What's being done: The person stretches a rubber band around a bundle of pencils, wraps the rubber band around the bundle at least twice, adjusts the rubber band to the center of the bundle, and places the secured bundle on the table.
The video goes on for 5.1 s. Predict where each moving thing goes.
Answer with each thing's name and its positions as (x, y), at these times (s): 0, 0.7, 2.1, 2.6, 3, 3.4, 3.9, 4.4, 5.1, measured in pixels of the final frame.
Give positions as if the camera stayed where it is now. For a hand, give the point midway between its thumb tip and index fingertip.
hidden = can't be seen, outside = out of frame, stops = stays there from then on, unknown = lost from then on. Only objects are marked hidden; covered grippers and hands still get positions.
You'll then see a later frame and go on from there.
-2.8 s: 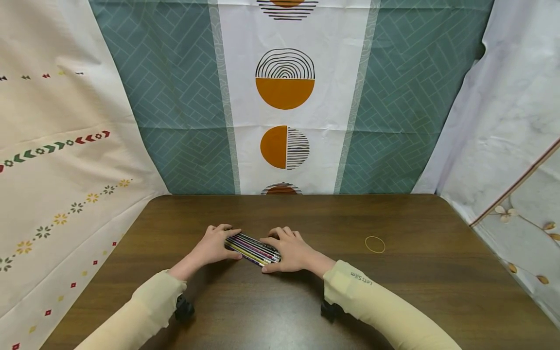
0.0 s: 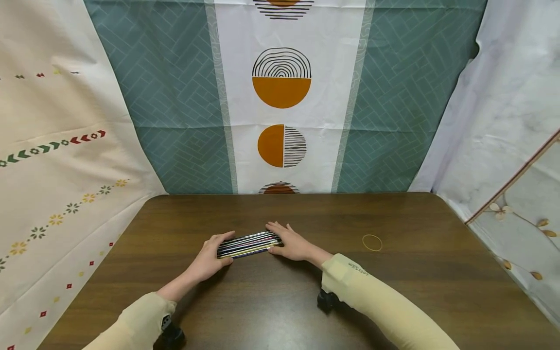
left hand: (231, 246) (230, 246) (233, 249) (235, 252) (234, 254) (235, 254) (235, 255) stops

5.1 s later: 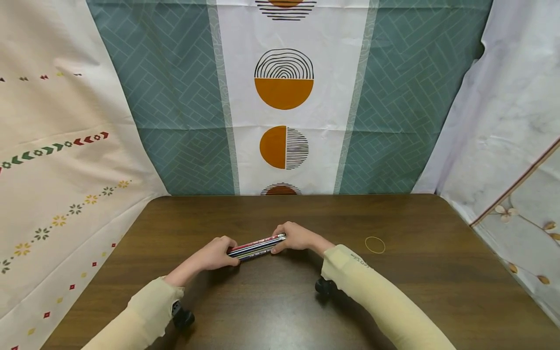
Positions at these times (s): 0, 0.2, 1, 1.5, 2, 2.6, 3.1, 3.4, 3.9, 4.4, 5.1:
bundle of pencils: (256, 248) (259, 247) (259, 251) (261, 252) (270, 252) (279, 246) (278, 246) (278, 245) (277, 244) (279, 246) (280, 251)
left hand: (235, 261) (239, 262) (252, 267) (263, 266) (283, 257) (289, 252) (289, 249) (291, 250) (287, 249) (288, 254) (290, 255)
right hand: (269, 249) (272, 250) (270, 239) (279, 234) (288, 230) (292, 219) (286, 217) (284, 221) (298, 217) (291, 227) (293, 237)

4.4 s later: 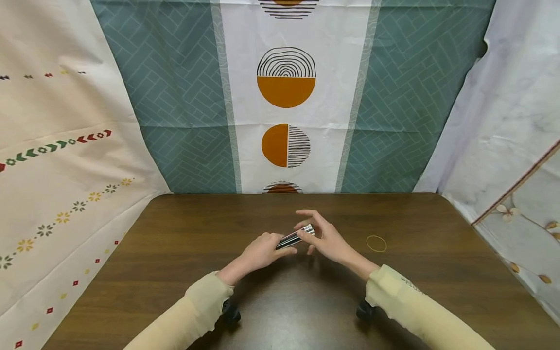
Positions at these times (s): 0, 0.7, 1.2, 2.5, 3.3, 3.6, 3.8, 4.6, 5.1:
right hand: (293, 225) (295, 235) (296, 225) (305, 220) (300, 237) (299, 234) (299, 226) (303, 221) (330, 226)

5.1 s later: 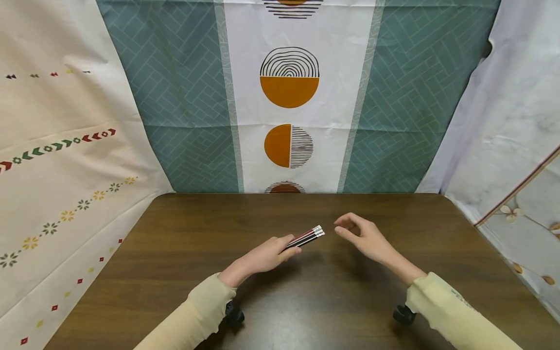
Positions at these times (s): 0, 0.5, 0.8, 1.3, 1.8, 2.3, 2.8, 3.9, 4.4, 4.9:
bundle of pencils: (290, 246) (286, 238) (285, 233) (283, 231) (285, 229) (289, 231) (293, 233) (297, 240) (298, 236) (298, 230)
yellow rubber band: (378, 244) (378, 244) (378, 244) (375, 242) (373, 243) (374, 244) (357, 244) (317, 232) stops
left hand: (296, 253) (291, 245) (290, 239) (291, 237) (293, 236) (296, 237) (301, 238) (305, 247) (306, 243) (309, 234)
right hand: (333, 228) (373, 241) (374, 250) (377, 249) (373, 249) (375, 249) (357, 245) (312, 233) stops

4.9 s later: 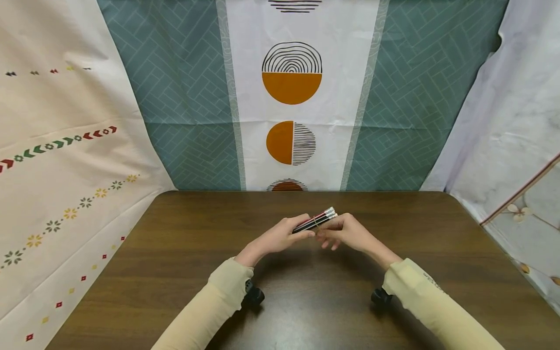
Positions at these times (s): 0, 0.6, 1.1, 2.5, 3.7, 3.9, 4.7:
bundle of pencils: (301, 228) (293, 214) (294, 226) (297, 233) (300, 243) (295, 233) (294, 237)
yellow rubber band: (318, 227) (312, 220) (311, 222) (320, 213) (311, 237) (305, 222) (314, 229)
left hand: (311, 233) (303, 212) (305, 218) (308, 234) (311, 247) (305, 231) (304, 240)
right hand: (314, 235) (312, 247) (304, 220) (311, 211) (308, 213) (316, 202) (308, 225)

